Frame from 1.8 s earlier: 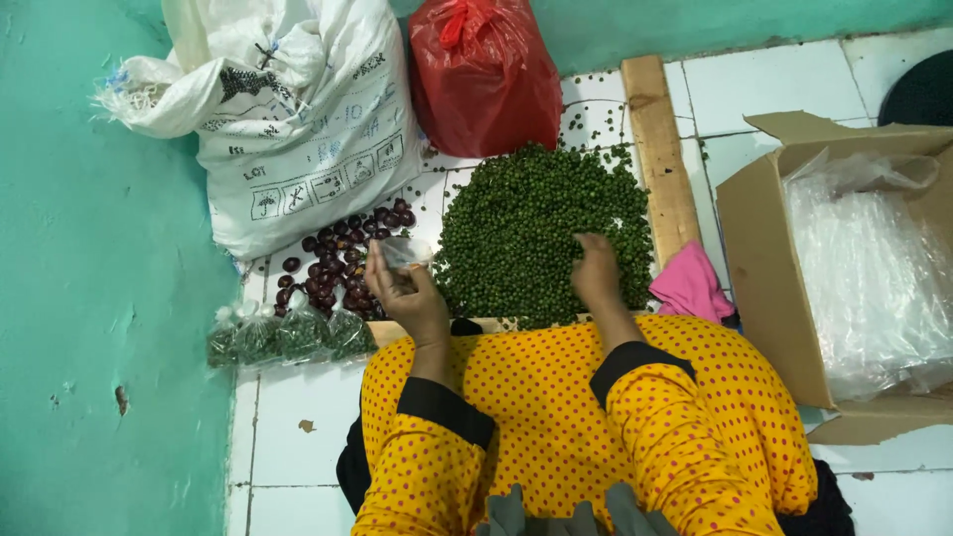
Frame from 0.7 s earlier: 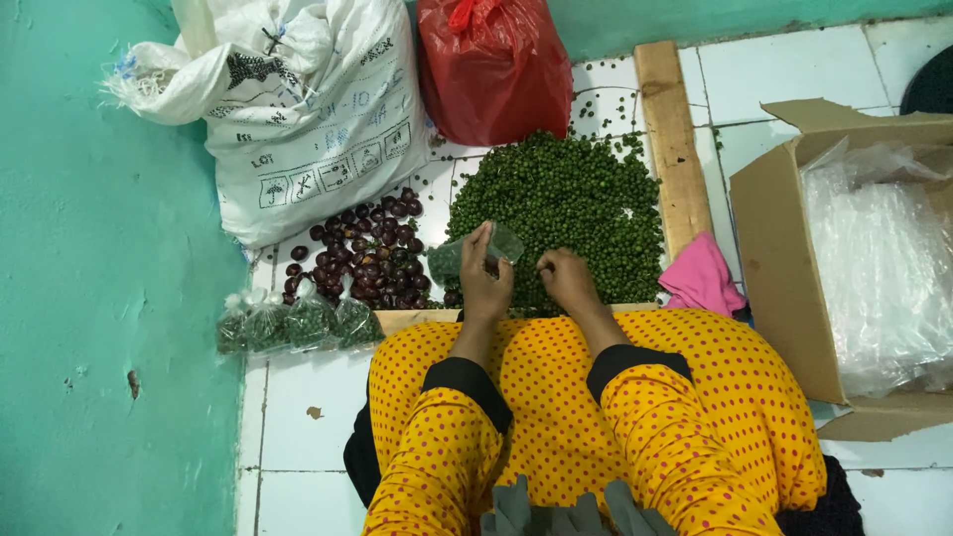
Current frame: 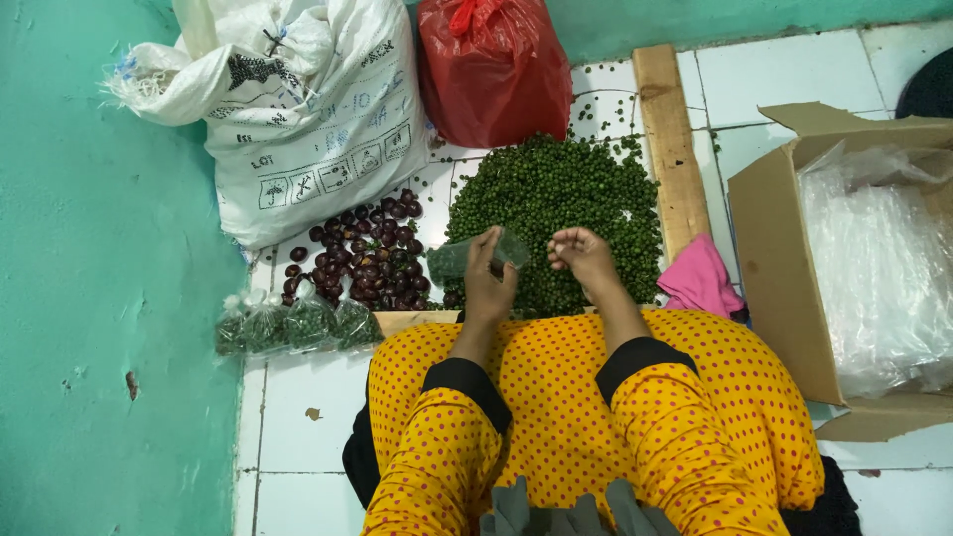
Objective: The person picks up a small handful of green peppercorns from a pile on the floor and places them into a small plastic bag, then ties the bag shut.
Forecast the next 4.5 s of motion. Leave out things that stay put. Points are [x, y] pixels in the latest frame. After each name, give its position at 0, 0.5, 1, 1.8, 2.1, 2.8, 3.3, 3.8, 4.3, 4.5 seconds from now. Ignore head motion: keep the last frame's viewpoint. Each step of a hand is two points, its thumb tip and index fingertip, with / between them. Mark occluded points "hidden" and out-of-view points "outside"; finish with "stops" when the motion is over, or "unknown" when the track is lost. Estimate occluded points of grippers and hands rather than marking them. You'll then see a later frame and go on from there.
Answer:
small clear plastic bag: [474, 256] [464, 246] [478, 261] [476, 259] [474, 261] [472, 257] [469, 258] [469, 260] [454, 244] [473, 258]
left hand: [504, 260]/[497, 224] [463, 260]/[445, 223] [517, 274]/[515, 234] [518, 274]/[513, 235] [518, 272]/[512, 233] [501, 264]/[497, 222] [508, 268]/[500, 229] [506, 263]/[495, 225] [452, 258]/[430, 217] [500, 266]/[492, 225]
right hand: [556, 249]/[555, 236] [578, 240]/[571, 225] [557, 266]/[556, 262] [569, 240]/[563, 230] [533, 254]/[519, 245] [547, 266]/[551, 257] [567, 250]/[561, 238] [556, 237]/[541, 225] [547, 277]/[546, 266] [556, 264]/[555, 256]

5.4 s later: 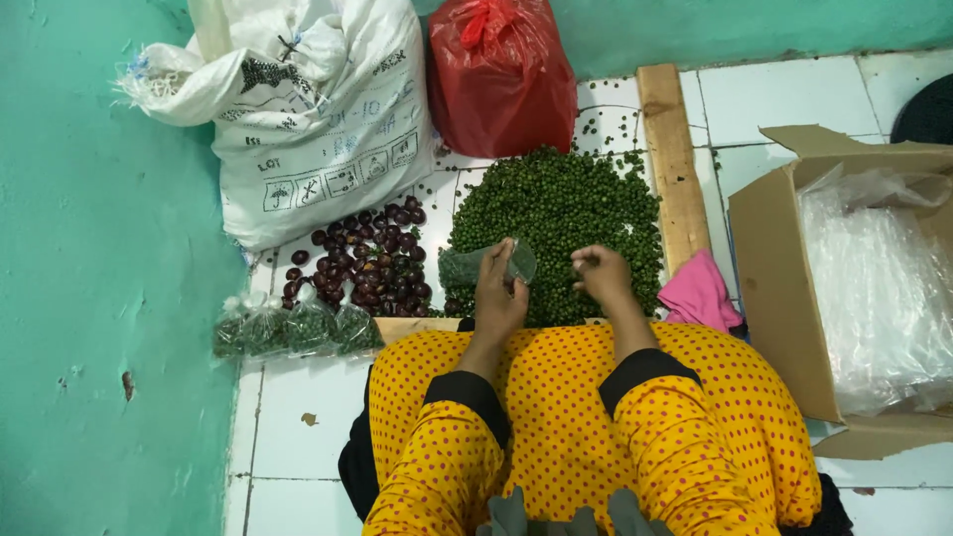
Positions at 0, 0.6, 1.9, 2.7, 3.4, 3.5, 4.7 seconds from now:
small clear plastic bag: [479, 265] [479, 267] [547, 249] [557, 264] [517, 246] [500, 253] [493, 264]
left hand: [516, 279]/[510, 238] [521, 279]/[513, 239] [548, 290]/[533, 268] [545, 281]/[534, 264] [474, 235]/[457, 237] [441, 241]/[410, 258] [530, 266]/[524, 259]
right hand: [577, 264]/[575, 256] [528, 258]/[527, 241] [599, 219]/[627, 187] [589, 246]/[592, 223] [601, 234]/[602, 222] [567, 247]/[567, 239] [567, 268]/[564, 257]

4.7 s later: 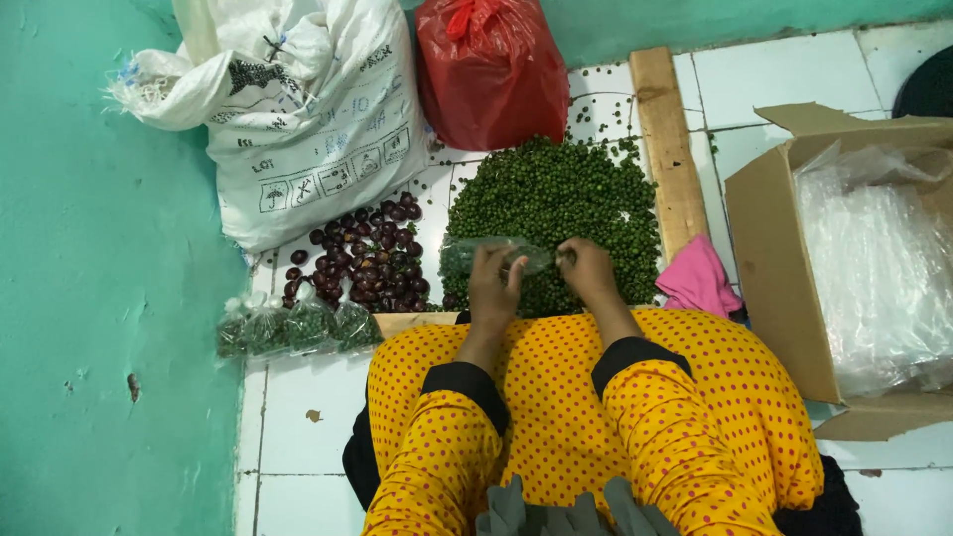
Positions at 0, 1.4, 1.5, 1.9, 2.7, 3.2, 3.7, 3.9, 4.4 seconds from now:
small clear plastic bag: [488, 256] [479, 255] [479, 257] [478, 257] [477, 253] [480, 253] [480, 253] [481, 247] [547, 267]
left hand: [524, 257]/[518, 250] [506, 259]/[508, 231] [507, 259]/[508, 231] [511, 261]/[512, 235] [494, 261]/[493, 229] [510, 261]/[506, 230] [495, 259]/[490, 227] [480, 256]/[472, 222] [532, 264]/[522, 207]
right hand: [563, 257]/[560, 247] [573, 250]/[570, 237] [577, 243]/[576, 233] [526, 255]/[512, 239] [550, 264]/[549, 257] [539, 245]/[534, 228] [546, 247]/[535, 236] [519, 264]/[514, 239] [546, 259]/[545, 247]

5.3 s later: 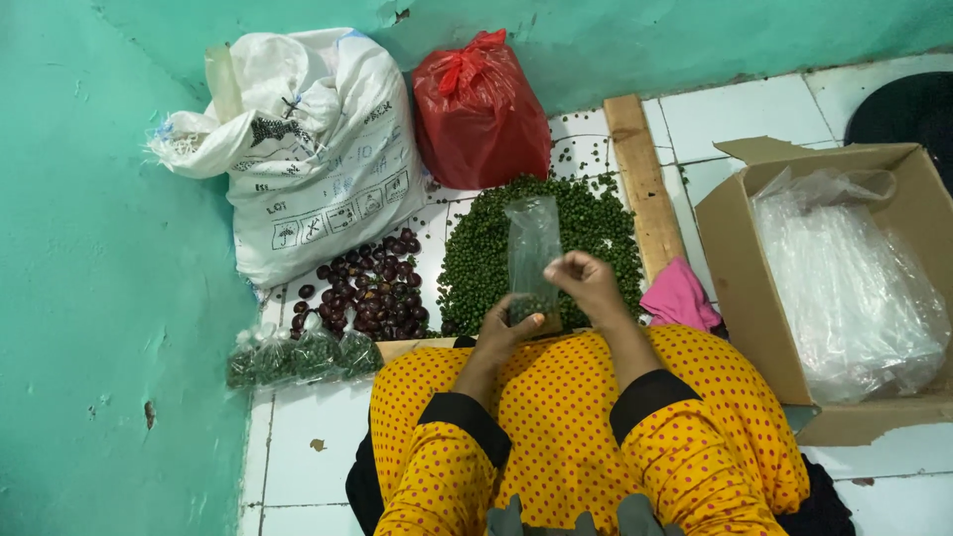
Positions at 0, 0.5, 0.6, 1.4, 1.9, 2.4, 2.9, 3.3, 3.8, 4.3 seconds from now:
small clear plastic bag: [533, 271] [553, 281] [557, 284] [565, 286] [526, 275] [549, 292] [519, 293] [531, 288] [523, 285] [537, 296]
left hand: [542, 317]/[532, 298] [550, 321]/[543, 300] [554, 320]/[547, 299] [556, 326]/[548, 307] [554, 324]/[545, 306] [568, 325]/[547, 299] [513, 299]/[518, 315] [527, 307]/[536, 311] [519, 305]/[531, 309] [531, 307]/[531, 322]
right hand: [540, 269]/[550, 271] [542, 266]/[547, 270] [568, 239]/[559, 250] [583, 237]/[580, 238] [502, 304]/[502, 287] [536, 261]/[526, 273] [510, 300]/[509, 271] [588, 242]/[589, 232] [560, 251]/[569, 226] [541, 267]/[549, 258]

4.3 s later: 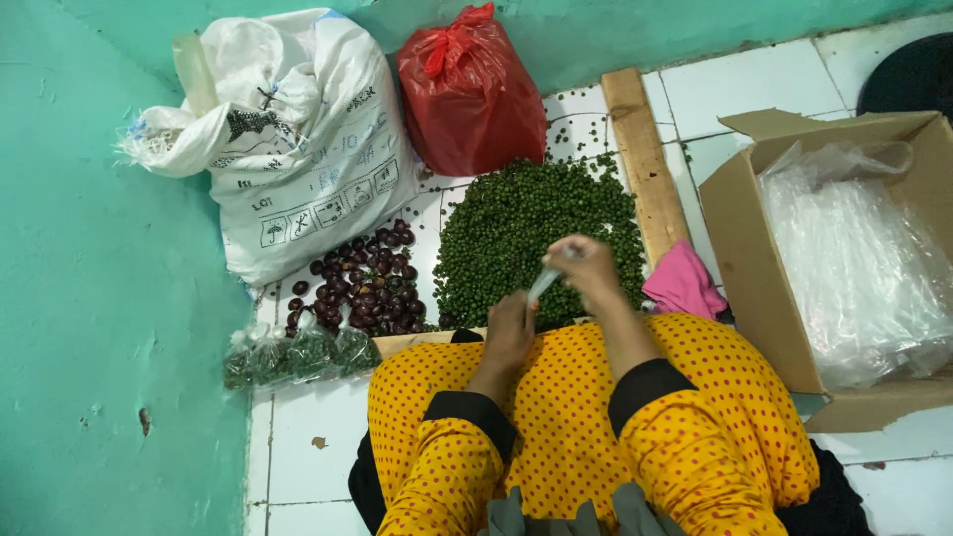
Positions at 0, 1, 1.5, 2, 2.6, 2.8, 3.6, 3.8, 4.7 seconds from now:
small clear plastic bag: [539, 287] [525, 275] [528, 276] [525, 270] [511, 266] [537, 277] [478, 301] [515, 273] [514, 271]
left hand: [533, 299]/[534, 314] [519, 292]/[532, 312] [521, 292]/[532, 311] [523, 295]/[532, 307] [519, 287]/[533, 297] [524, 283]/[512, 270] [429, 275]/[447, 269] [482, 276]/[488, 259] [519, 278]/[523, 262]
right hand: [543, 257]/[551, 248] [542, 274]/[556, 232] [588, 218]/[565, 219] [516, 277]/[509, 281] [504, 290]/[504, 285] [527, 260]/[519, 269] [504, 305]/[495, 306] [527, 282]/[523, 297] [525, 286]/[515, 285]

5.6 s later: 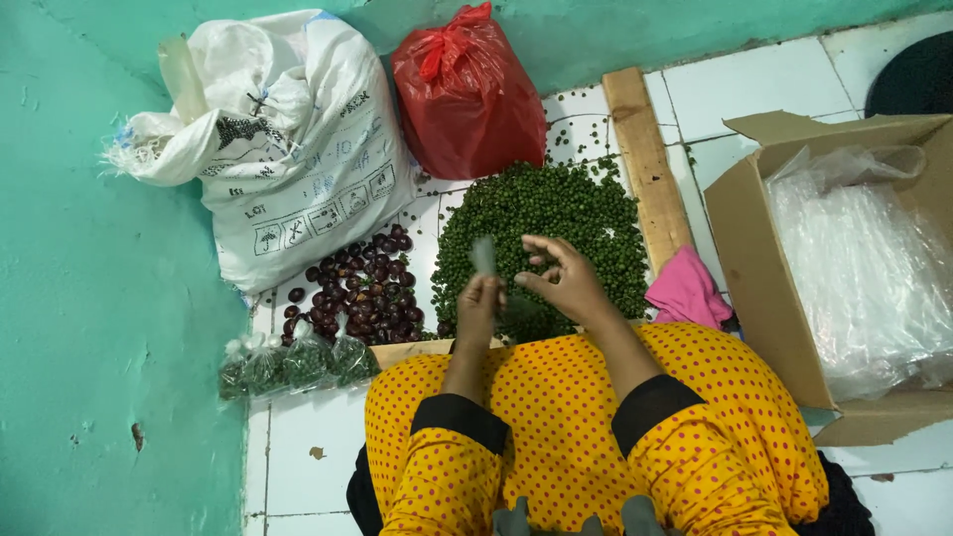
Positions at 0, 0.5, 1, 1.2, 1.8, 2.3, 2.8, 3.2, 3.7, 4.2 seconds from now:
small clear plastic bag: [491, 283] [529, 281] [504, 272] [506, 280] [581, 215] [566, 300] [498, 298] [491, 297] [501, 297] [510, 298]
left hand: [492, 276]/[502, 284] [529, 293]/[528, 289] [487, 276]/[495, 268] [492, 251]/[501, 242] [524, 243]/[521, 235] [520, 246]/[519, 241] [495, 289]/[497, 279] [486, 287]/[483, 281] [505, 286]/[502, 280] [512, 288]/[512, 283]
right hand: [519, 273]/[525, 235] [546, 259]/[548, 247] [538, 265]/[540, 252] [505, 284]/[504, 277] [542, 253]/[546, 238] [551, 264]/[538, 246] [502, 281]/[497, 270] [494, 298]/[496, 291] [508, 285]/[508, 283] [517, 286]/[515, 276]

